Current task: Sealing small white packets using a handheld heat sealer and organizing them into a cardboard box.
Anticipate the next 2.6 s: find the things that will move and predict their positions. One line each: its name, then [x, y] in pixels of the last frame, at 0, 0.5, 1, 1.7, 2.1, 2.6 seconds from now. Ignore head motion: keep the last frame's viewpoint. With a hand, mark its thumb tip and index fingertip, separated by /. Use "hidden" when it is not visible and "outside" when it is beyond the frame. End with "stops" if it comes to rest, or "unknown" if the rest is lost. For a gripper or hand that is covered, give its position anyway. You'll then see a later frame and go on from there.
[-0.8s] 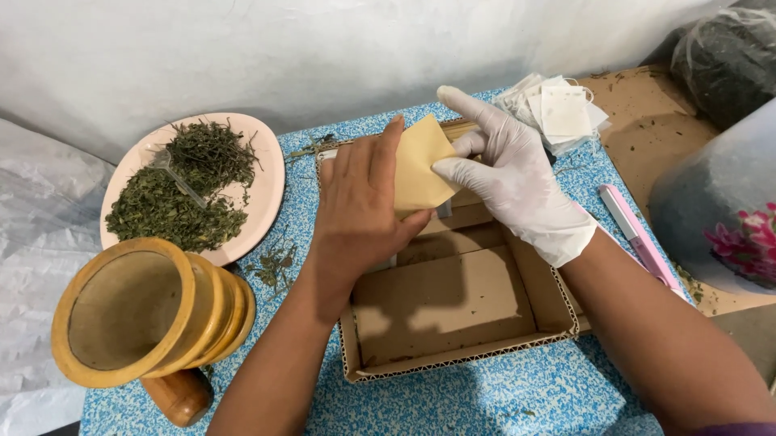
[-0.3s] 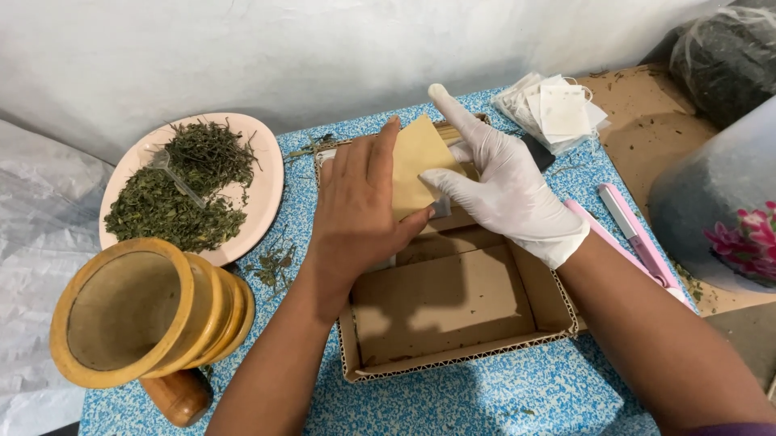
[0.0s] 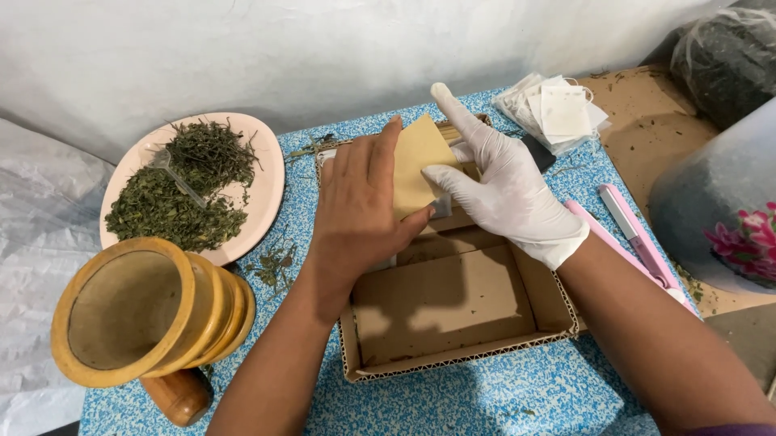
right hand: [430, 169]/[438, 87] [433, 169]/[436, 86] [432, 169]/[436, 89] [434, 167]/[453, 78] [438, 160]/[451, 82] [441, 159]/[457, 83]

